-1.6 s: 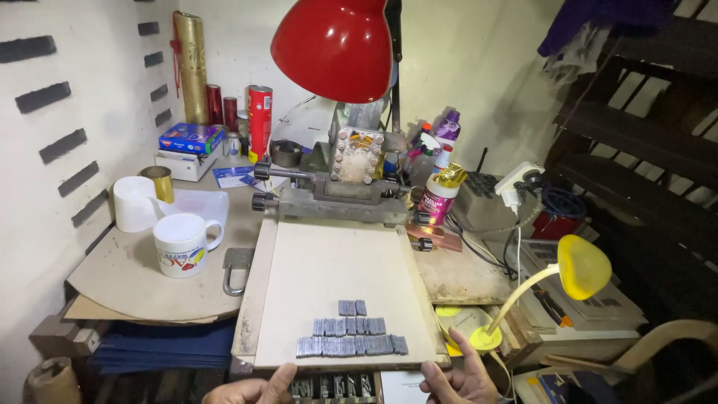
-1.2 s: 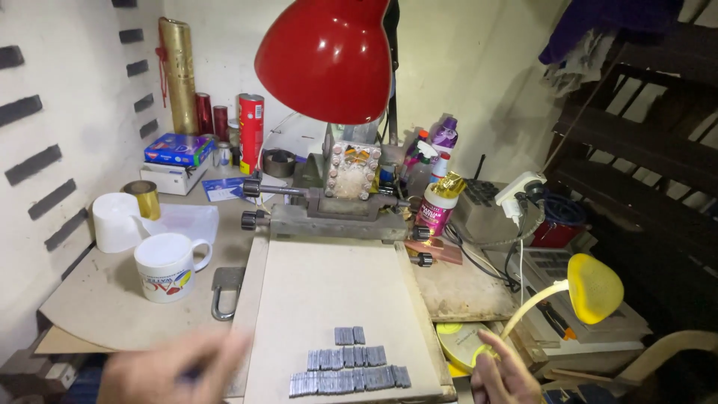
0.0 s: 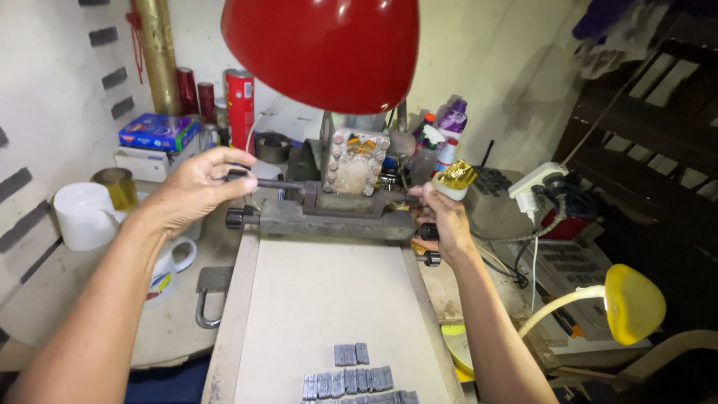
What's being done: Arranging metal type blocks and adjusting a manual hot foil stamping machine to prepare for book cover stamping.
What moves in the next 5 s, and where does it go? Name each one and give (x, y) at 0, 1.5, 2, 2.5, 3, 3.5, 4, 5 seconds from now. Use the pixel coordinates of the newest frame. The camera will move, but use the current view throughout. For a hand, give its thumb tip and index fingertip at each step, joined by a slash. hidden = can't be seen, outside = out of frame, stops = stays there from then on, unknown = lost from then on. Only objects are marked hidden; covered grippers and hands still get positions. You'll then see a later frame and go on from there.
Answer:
metal type holder with black knobs: (334, 222) (328, 226) (331, 223) (335, 188) (336, 216) (328, 216) stops
line of metal type: (395, 398) (395, 398) (395, 398) (395, 398) (395, 398) (395, 398) (368, 400) (388, 396)
line of metal type: (350, 401) (350, 401) (350, 401) (350, 401) (350, 401) (350, 401) outside outside
right hand: (427, 184)/(414, 187) (419, 201)/(412, 204) (427, 186)/(413, 191) (453, 139)/(439, 137) (453, 180)/(440, 183) outside/(389, 371) (388, 403)/(370, 374) outside/(368, 382)

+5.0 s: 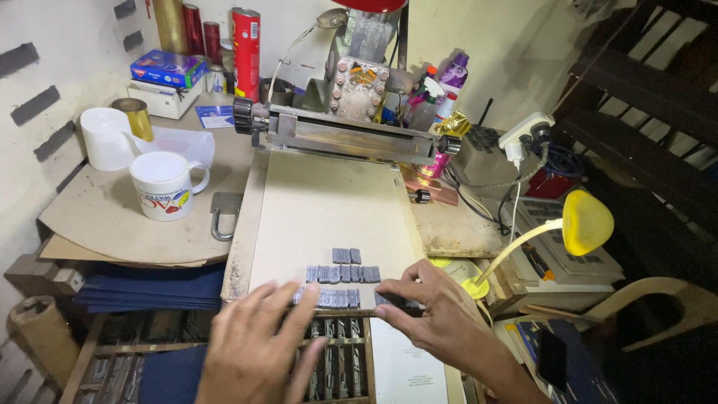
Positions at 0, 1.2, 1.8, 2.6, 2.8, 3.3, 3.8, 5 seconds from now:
line of metal type: (393, 300) (397, 302) (402, 307) (398, 153) (408, 155) (396, 153) stops
left hand: (327, 339)/(318, 290) (390, 309)/(384, 307) (384, 296)/(376, 323) (376, 155)/(377, 160) (376, 164)/(382, 147) (365, 170)/(364, 159) (332, 189)/(339, 185) (291, 308)/(292, 281)
right hand: (378, 309)/(375, 291) (404, 318)/(400, 300) (413, 320)/(410, 306) (407, 157)/(401, 154) (416, 161)/(407, 138) (427, 160)/(420, 139) (419, 236)/(413, 222) (425, 251)/(419, 247)

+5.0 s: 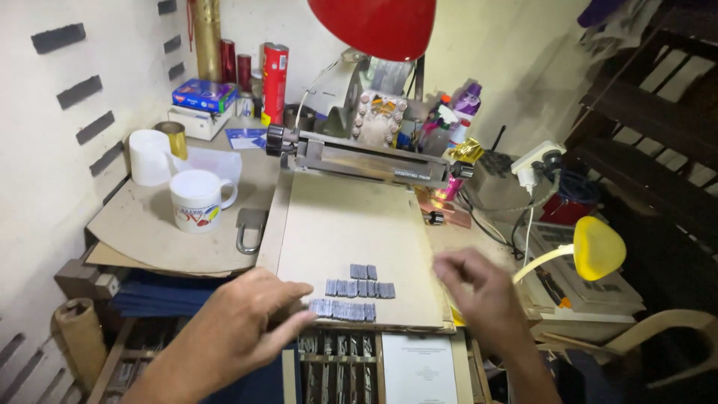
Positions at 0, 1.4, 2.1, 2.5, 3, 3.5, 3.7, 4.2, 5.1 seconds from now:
line of metal type: (353, 311) (374, 312) (391, 322) (394, 286) (376, 166) (378, 169) (376, 168) (370, 165) (370, 165)
short line of metal type: (321, 307) (321, 307) (321, 307) (321, 307) (321, 307) (321, 307) (321, 307) (321, 307) (334, 286)
left hand: (310, 317)/(311, 292) (332, 342)/(335, 305) (378, 322)/(374, 332) (387, 291)/(381, 293) (360, 166)/(354, 180) (350, 178)/(354, 167) (346, 172)/(349, 174) (307, 312)/(317, 286) (327, 288)/(325, 285)
right hand: (438, 268)/(432, 265) (365, 326)/(370, 319) (398, 335)/(394, 321) (400, 298)/(399, 280) (385, 170)/(378, 176) (410, 168)/(394, 152) (403, 174)/(390, 161) (357, 326)/(350, 307) (344, 298)/(341, 292)

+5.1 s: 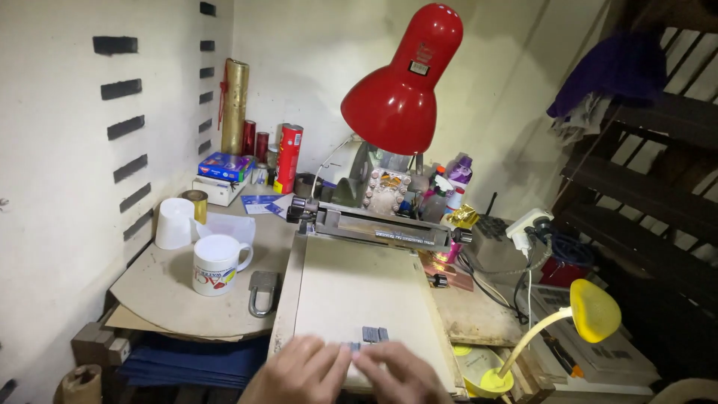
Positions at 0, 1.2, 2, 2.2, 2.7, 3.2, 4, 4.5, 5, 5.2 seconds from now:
short line of metal type: (352, 350) (359, 235) (351, 233) stops
left hand: (345, 353)/(343, 350) (342, 242)/(347, 235) (321, 299)/(330, 287) (315, 298)/(324, 286) stops
right hand: (360, 364)/(356, 358) (398, 240)/(384, 221) (469, 243)/(461, 228) (475, 237)/(466, 223) (475, 239)/(468, 228) (481, 238)/(484, 219) (480, 237)/(469, 227) (398, 257)/(398, 247) (376, 241)/(371, 234) (371, 240)/(365, 236)

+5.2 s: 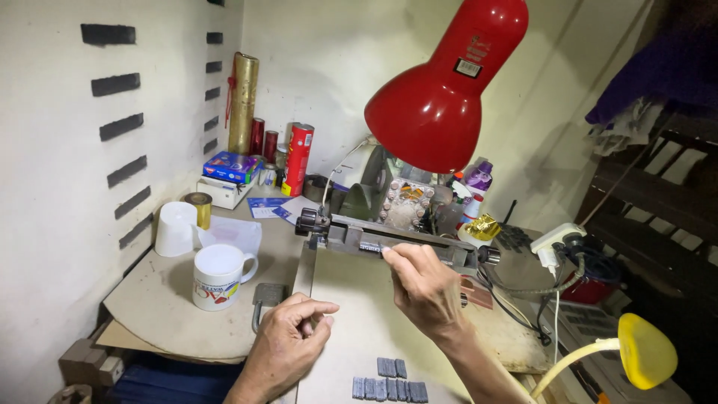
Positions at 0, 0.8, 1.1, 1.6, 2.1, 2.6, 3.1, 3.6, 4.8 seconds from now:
row of metal type blocks: (389, 391) (389, 391) (389, 391) (397, 402) outside outside outside outside hidden
pair of metal type blocks: (392, 367) (392, 367) (392, 367) (392, 367) (392, 367) (397, 375) (401, 396) outside outside
cream cardboard sheet: (378, 334) (378, 334) (378, 334) (378, 334) (378, 334) (378, 334) (378, 334) (390, 349) outside
left hand: (329, 319)/(340, 310) (324, 321)/(334, 307) (301, 403)/(298, 368) outside/(358, 378) outside/(368, 403) (386, 386)/(382, 356) (392, 402)/(383, 374) outside/(314, 368) outside
right hand: (396, 258)/(389, 252) (503, 359)/(493, 352) outside outside/(434, 382) outside/(416, 379) (410, 388)/(398, 341) (408, 382)/(386, 348) outside/(483, 380) unknown

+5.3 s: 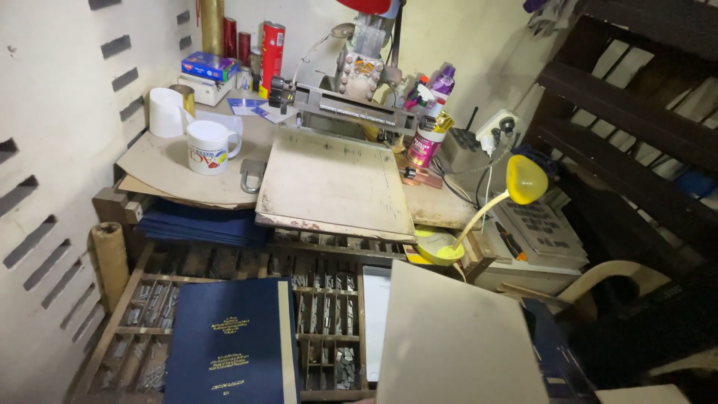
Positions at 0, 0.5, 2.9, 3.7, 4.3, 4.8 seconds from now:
pair of metal type blocks: (386, 332) (369, 320) hidden hidden hidden hidden
cream cardboard sheet: (377, 293) (361, 294) hidden hidden hidden hidden
grey padlock: (252, 175) (252, 175) (252, 175) (253, 176) (269, 137) (292, 117)

